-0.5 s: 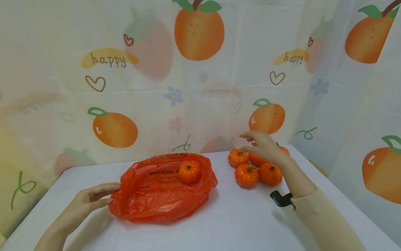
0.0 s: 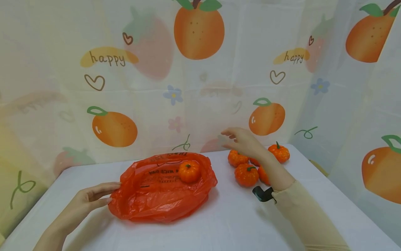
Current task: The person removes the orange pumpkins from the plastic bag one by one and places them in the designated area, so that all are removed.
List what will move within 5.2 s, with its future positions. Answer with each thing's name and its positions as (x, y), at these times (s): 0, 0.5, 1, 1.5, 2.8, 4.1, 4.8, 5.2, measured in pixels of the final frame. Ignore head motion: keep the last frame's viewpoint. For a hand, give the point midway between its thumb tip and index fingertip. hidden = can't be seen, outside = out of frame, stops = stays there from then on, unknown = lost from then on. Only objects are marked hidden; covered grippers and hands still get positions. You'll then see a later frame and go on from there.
small orange pumpkin: (189, 172) (189, 172) (189, 172) (189, 172) (189, 173) (188, 171) (189, 164) (192, 160)
right hand: (218, 138) (197, 138) (182, 142) (175, 155) (182, 168) (180, 167) (181, 161) (185, 157)

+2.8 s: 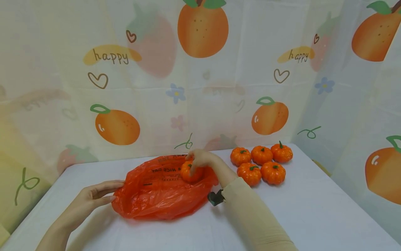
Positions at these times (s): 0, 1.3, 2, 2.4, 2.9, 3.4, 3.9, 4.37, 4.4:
small orange pumpkin: (192, 172) (191, 169) (191, 163) (195, 158) (203, 157) (214, 158) (230, 159) (239, 161) (239, 161)
right hand: (184, 167) (182, 166) (184, 159) (187, 156) (196, 153) (206, 155) (221, 155) (230, 158) (231, 158)

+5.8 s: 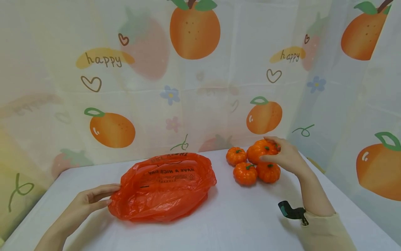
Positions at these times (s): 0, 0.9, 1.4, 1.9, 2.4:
small orange pumpkin: (266, 151) (284, 153) (289, 159) (289, 163) (288, 166)
right hand: (257, 146) (277, 147) (283, 152) (284, 157) (283, 161)

